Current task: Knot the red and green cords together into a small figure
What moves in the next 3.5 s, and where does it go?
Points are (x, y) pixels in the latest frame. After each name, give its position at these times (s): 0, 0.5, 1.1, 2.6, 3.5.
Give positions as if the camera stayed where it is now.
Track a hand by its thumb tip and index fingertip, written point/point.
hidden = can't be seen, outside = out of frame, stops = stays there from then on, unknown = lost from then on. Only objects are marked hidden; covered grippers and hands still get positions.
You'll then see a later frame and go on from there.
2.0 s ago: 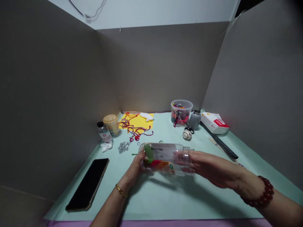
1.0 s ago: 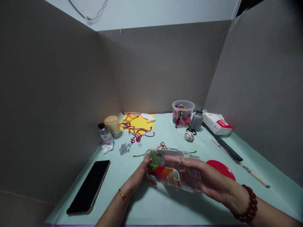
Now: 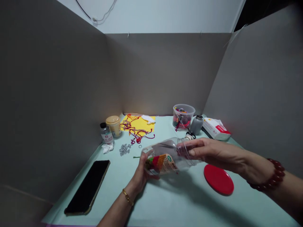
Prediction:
clear plastic jar with label: (168, 157) (168, 154) (156, 154) (168, 159) (165, 165)
red jar lid: (219, 179) (219, 179) (219, 179) (218, 159) (186, 159)
metal tweezers: (169, 146) (184, 138) (216, 150) hidden (210, 152)
left hand: (145, 151)/(154, 150) (144, 151)/(157, 153) (146, 151)/(162, 156) (148, 153)/(162, 157) (150, 154)/(166, 163)
right hand: (188, 154)/(177, 149) (192, 138)/(190, 137) (227, 149)/(226, 150) (209, 176)/(218, 135) (182, 186)/(172, 144)

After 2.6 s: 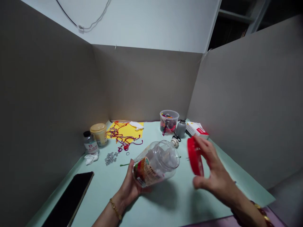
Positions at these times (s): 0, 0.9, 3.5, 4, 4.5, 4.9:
clear plastic jar with label: (155, 164) (153, 170) (190, 101) (184, 112) (186, 115) (188, 115)
red jar lid: (195, 158) (169, 161) (195, 94) (186, 103) (187, 107) (189, 109)
left hand: (136, 160)/(150, 163) (138, 161)/(154, 168) unknown
right hand: (188, 174)/(193, 137) (165, 186)/(156, 148) (189, 100)/(196, 89) (182, 109)/(185, 101) (185, 110)/(188, 107) (190, 142)/(189, 144)

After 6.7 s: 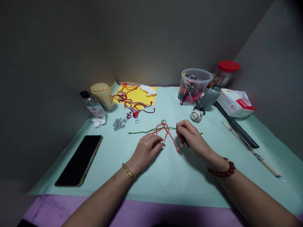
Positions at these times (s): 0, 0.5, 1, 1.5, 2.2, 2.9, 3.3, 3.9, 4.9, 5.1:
metal tweezers: (184, 138) (168, 151) hidden hidden hidden hidden hidden hidden hidden hidden
left hand: (162, 144)/(163, 144) (164, 142)/(160, 136) (154, 135)/(156, 136) (158, 142)/(160, 142) (157, 144)/(160, 146) stops
right hand: (176, 127)/(179, 131) (162, 137)/(162, 139) (169, 144)/(164, 143) (164, 147)/(161, 146) (162, 144)/(162, 146) stops

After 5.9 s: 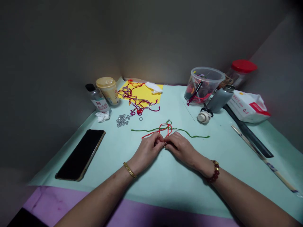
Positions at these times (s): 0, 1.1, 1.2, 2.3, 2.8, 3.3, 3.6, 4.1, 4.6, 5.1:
right hand: (166, 145)/(164, 145) (170, 143)/(170, 146) (171, 143)/(170, 145) (170, 143)/(169, 147) (169, 144)/(170, 149) (170, 146)/(171, 151) (170, 146)/(173, 151) (169, 146)/(169, 150) stops

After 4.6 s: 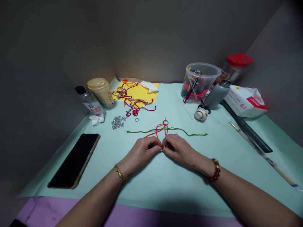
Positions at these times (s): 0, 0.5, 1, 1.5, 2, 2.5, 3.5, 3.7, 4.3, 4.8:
left hand: (159, 148)/(162, 150) (158, 146)/(160, 147) (158, 146)/(160, 148) (159, 147)/(161, 150) (159, 147)/(161, 150) (158, 147)/(162, 150) (157, 143)/(158, 144) (160, 146)/(162, 144) stops

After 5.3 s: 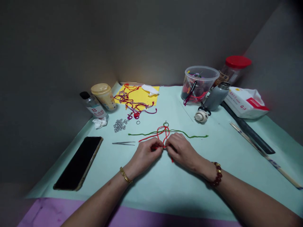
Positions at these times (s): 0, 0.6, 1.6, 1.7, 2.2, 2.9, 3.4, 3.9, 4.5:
red and green cords on a ring: (163, 134) (164, 135) (166, 136) (165, 136) (165, 136) (167, 137) (168, 137) (166, 135) (165, 135)
left hand: (160, 149)/(164, 148) (161, 147)/(162, 147) (157, 143)/(158, 145) (152, 139)/(154, 140) (150, 141)/(149, 144) (159, 150)/(156, 153) (165, 151)/(163, 157) (155, 149)/(157, 151) (155, 144)/(151, 148)
right hand: (168, 146)/(168, 150) (173, 147)/(172, 150) (172, 156)/(178, 156) (176, 154)/(178, 156) (184, 148)/(186, 153) (181, 154)/(183, 159) (181, 154)/(183, 159) (167, 148)/(168, 150) (169, 150)/(170, 150)

